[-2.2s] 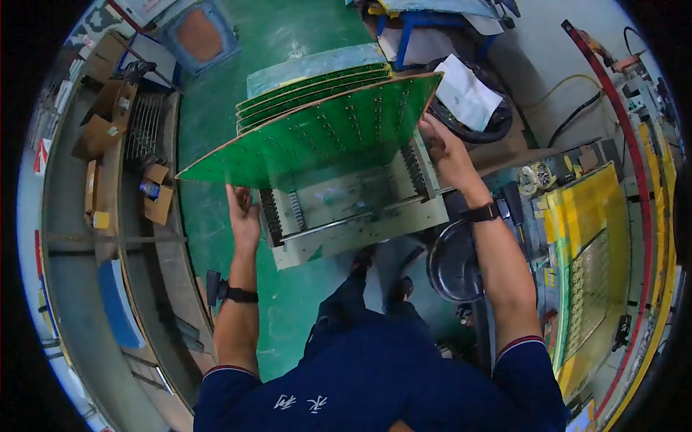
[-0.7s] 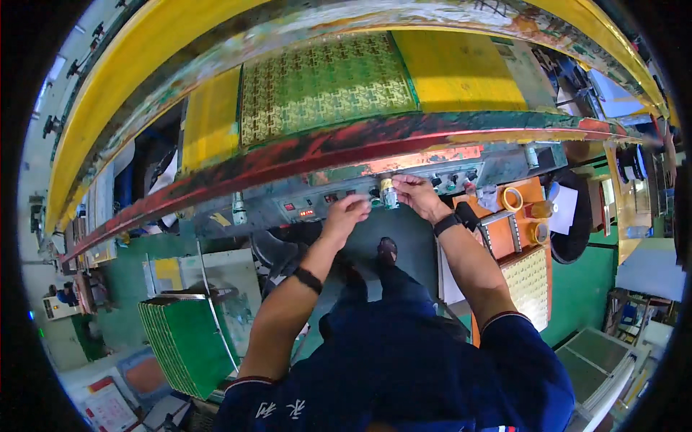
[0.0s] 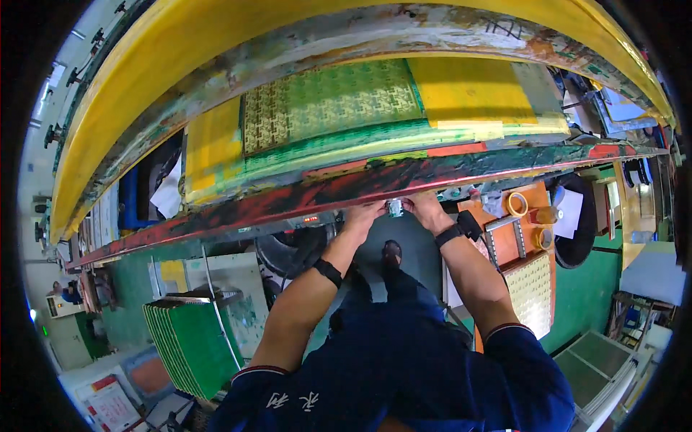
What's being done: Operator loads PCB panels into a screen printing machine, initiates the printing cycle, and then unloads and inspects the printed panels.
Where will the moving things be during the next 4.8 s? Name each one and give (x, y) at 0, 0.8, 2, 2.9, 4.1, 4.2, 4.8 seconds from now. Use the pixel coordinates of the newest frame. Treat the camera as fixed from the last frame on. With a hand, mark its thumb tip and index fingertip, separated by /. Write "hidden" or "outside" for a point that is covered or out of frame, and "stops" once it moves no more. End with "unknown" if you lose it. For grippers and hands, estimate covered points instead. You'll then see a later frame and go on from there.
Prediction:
small strip of masking tape: (387, 194) (383, 198) (366, 213) (389, 218) hidden hidden hidden
left hand: (383, 197)/(384, 192) (381, 191)/(382, 196) (358, 214)/(358, 212) (378, 214)/(376, 209) (377, 197)/(377, 202) (377, 200)/(376, 202) (368, 223)/(369, 211)
right hand: (401, 189)/(402, 186) (373, 228)/(373, 219) (396, 213)/(397, 215) (402, 209)/(397, 227) (406, 192)/(405, 190) (414, 196)/(413, 194) (384, 196)/(386, 181)

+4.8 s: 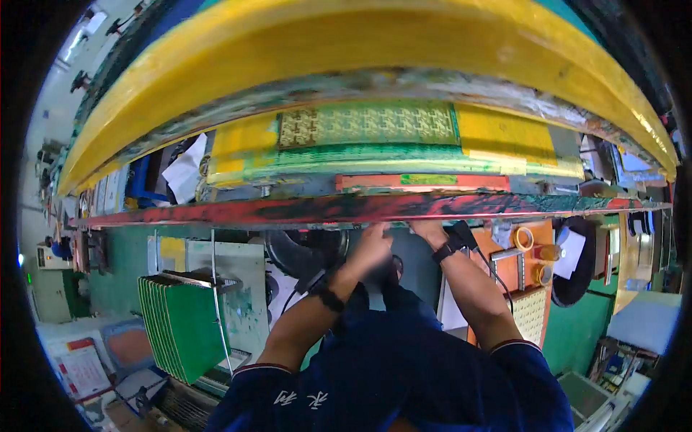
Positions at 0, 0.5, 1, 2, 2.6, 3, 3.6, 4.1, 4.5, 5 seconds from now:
left hand: (386, 234)/(387, 223) (331, 271)/(338, 264) (333, 267)/(339, 263) (297, 296)/(302, 293) (289, 271)/(294, 272) (294, 266)/(299, 270) (289, 271)/(295, 274) (294, 275)/(297, 274) (295, 271)/(297, 269) (295, 262)/(298, 264)
right hand: (405, 210)/(409, 197) (411, 198)/(415, 198) (427, 258)/(435, 258) (445, 292)/(443, 287) (483, 228)/(482, 201) (482, 238)/(480, 211) (493, 242)/(497, 212) (485, 249)/(489, 218) (487, 241)/(490, 212) (488, 241)/(489, 216)

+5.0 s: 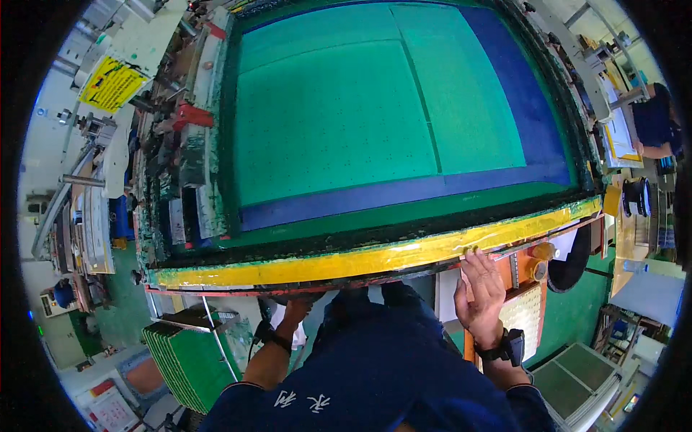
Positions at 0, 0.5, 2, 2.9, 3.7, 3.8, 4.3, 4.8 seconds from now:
PCB panel with green solder mask: hidden hidden hidden hidden hidden hidden (345, 220) (365, 262)
left hand: (308, 294)/(311, 295) (305, 298)/(310, 299) (311, 303)/(314, 298) (235, 240)/(236, 229) (226, 211)/(226, 203) (226, 218)/(226, 211) (233, 267)/(237, 259) (255, 326)/(258, 307)
right hand: (466, 280)/(466, 263) (467, 282)/(465, 265) (447, 286)/(441, 273) (408, 307)/(407, 296) (474, 194)/(475, 186) (472, 167)/(471, 157) (497, 165)/(457, 150) (510, 317)/(471, 282)

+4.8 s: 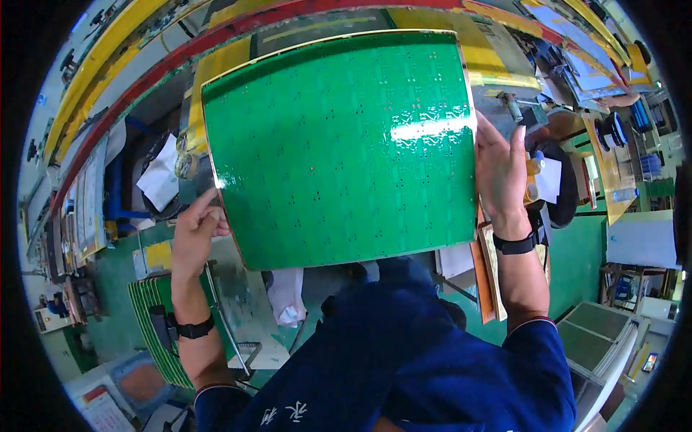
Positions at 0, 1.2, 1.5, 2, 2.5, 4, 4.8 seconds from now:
PCB panel with green solder mask: (346, 151) (368, 176) (347, 201) (341, 156) (345, 70) hidden (334, 72)
left hand: (214, 214)/(220, 190) (240, 248)/(231, 219) (197, 230)/(204, 202) (225, 190)/(229, 161) (256, 68)/(251, 60) (263, 94)/(258, 87) (262, 93)/(258, 93)
right hand: (523, 122)/(465, 107) (516, 224)/(499, 164) (504, 196)/(489, 154) (474, 147)/(462, 145) (433, 48)/(431, 54) (423, 47)/(423, 47) (415, 43)/(416, 41)

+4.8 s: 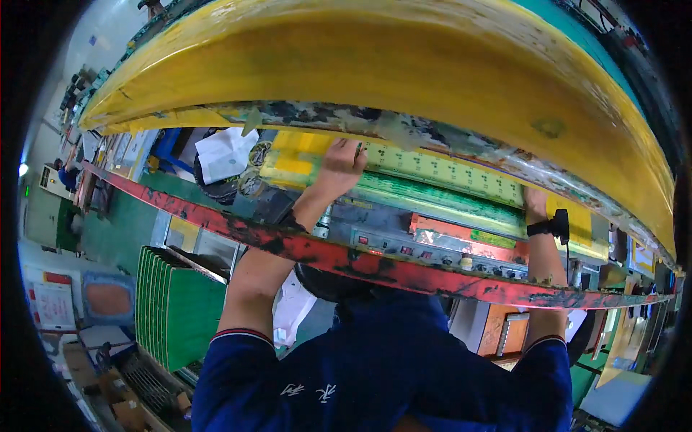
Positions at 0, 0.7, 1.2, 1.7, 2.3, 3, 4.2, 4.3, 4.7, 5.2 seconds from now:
pale yellow PCB panel: (496, 384) (496, 384) (496, 384) (502, 389) (495, 387) (500, 385) (372, 308) (372, 308) (384, 304) (385, 304)
left hand: (362, 156)/(358, 153) (343, 230)/(346, 216) (366, 298)/(373, 289) (440, 334)/(449, 327) (479, 369)/(487, 358) (497, 355)/(489, 352) (272, 306)/(277, 313) (274, 304)/(279, 311) (286, 301)/(291, 306) (290, 305)/(291, 317)
right hand: (529, 171)/(531, 167) (508, 239)/(510, 229) (437, 318)/(440, 307) (466, 406)/(466, 407) (456, 428)/(453, 426) outside (437, 354)/(438, 350) (438, 355)/(438, 350) (447, 352)/(447, 345) (447, 352)/(448, 344)

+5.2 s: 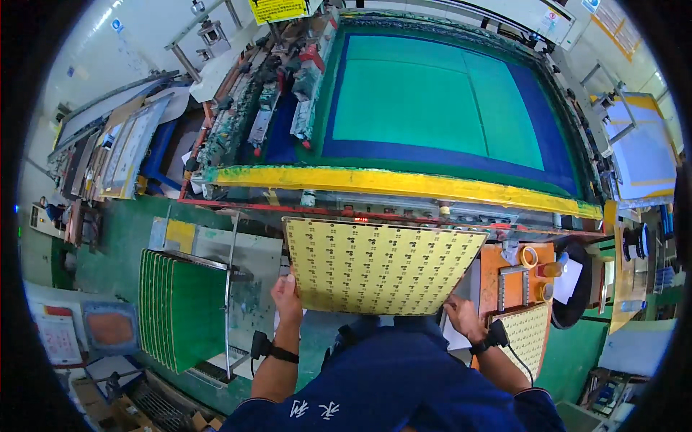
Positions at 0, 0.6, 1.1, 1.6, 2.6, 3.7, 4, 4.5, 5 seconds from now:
PCB panel with green solder mask: (407, 121) (407, 121) (407, 121) (407, 121) (407, 121) (407, 121) (381, 126) (320, 141) (251, 164)
pale yellow PCB panel: (378, 267) (381, 274) (382, 274) (382, 274) (370, 277) (569, 182) (574, 205) (578, 214) (445, 124)
left hand: (290, 276)/(292, 288) (293, 279)/(296, 289) (295, 279)/(297, 290) (295, 279)/(296, 291) (290, 284)/(295, 285) (303, 133)/(308, 130) (305, 120)/(303, 120) (298, 129)/(296, 129) (186, 229)/(189, 224)
right hand: (447, 305)/(446, 298) (447, 307)/(445, 299) (447, 309)/(447, 304) (447, 309)/(447, 303) (446, 312)/(446, 307) (607, 244)/(600, 244) (601, 210)/(598, 208) (609, 218)/(604, 211) (528, 153)/(525, 148)

